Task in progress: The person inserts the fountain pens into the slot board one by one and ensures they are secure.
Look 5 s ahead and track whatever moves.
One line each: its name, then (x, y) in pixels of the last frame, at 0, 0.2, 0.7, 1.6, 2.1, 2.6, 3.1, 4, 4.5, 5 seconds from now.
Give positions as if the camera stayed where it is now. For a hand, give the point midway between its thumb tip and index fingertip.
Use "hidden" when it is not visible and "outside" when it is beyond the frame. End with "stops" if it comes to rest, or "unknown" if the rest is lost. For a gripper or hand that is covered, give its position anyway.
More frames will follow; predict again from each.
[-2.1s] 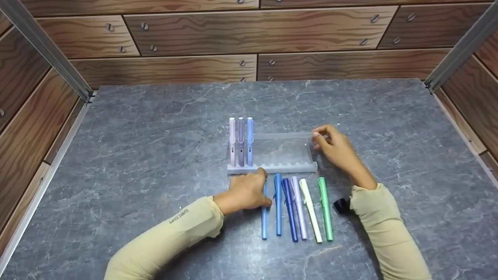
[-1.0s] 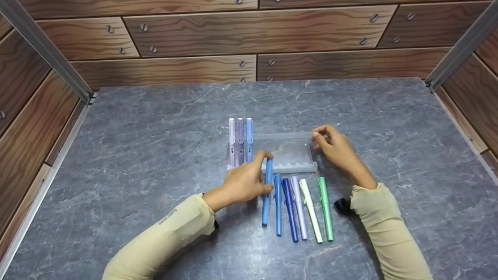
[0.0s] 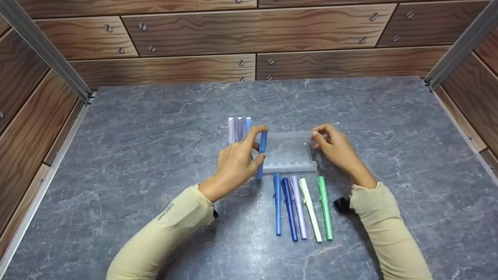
sky blue fountain pen: (261, 154) (260, 150) (260, 145) (259, 145) (260, 146) (259, 144) stops
left hand: (273, 146) (271, 142) (270, 139) (268, 139) (270, 141) (269, 139) (271, 140) (287, 178) (288, 186) (287, 188)

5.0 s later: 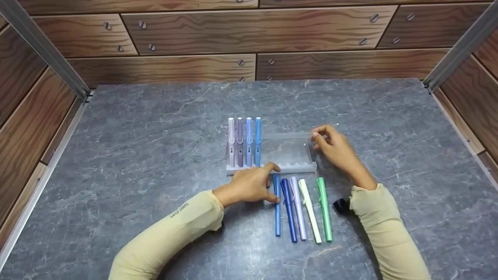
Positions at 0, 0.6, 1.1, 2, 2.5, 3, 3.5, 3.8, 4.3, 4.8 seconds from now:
medium blue fountain pen: (278, 205) (278, 206) (278, 207) (279, 208) (276, 205) (275, 205) (277, 205) (279, 202) (278, 191) (278, 174)
left hand: (286, 188) (284, 189) (282, 190) (281, 192) (282, 190) (282, 189) (286, 189) (287, 185) (286, 175) (283, 162)

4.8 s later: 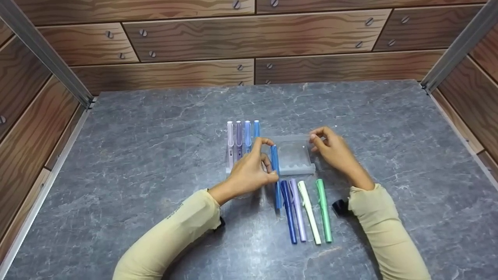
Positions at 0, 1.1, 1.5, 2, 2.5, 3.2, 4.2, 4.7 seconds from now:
medium blue fountain pen: (276, 176) (270, 155) (269, 149) (267, 146) stops
left hand: (281, 164) (276, 148) (275, 144) (273, 140) (274, 140) (273, 140) (273, 138) (281, 152)

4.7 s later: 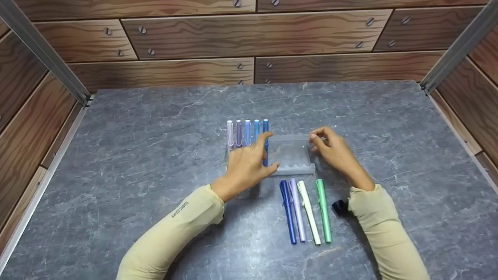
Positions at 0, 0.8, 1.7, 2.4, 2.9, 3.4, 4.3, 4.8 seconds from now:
navy blue fountain pen: (289, 212) (289, 212) (289, 212) (288, 212) (287, 211) (282, 204) (282, 195) (281, 179)
left hand: (281, 152) (293, 179) (291, 195) (290, 196) (289, 195) (290, 190) (291, 179) (288, 165)

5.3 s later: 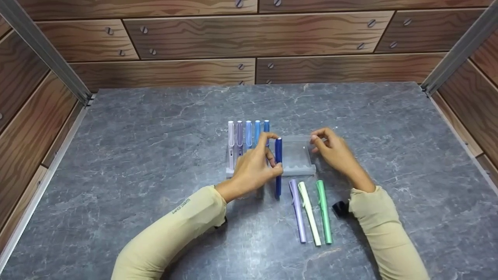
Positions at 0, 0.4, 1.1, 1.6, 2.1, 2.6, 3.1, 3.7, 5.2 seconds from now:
navy blue fountain pen: (279, 167) (277, 160) (276, 150) (277, 146) stops
left hand: (285, 155) (284, 151) (283, 142) (284, 140) (285, 139) (285, 140) (285, 140) (286, 140) (304, 185)

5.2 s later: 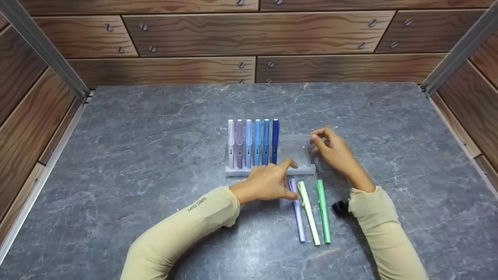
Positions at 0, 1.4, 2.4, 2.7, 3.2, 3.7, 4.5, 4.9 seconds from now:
lavender fountain pen: (298, 211) (300, 211) (300, 210) (300, 210) (298, 209) (294, 205) (294, 205) (295, 198)
left hand: (304, 185) (298, 196) (296, 196) (294, 196) (294, 195) (299, 191) (304, 190) (305, 183)

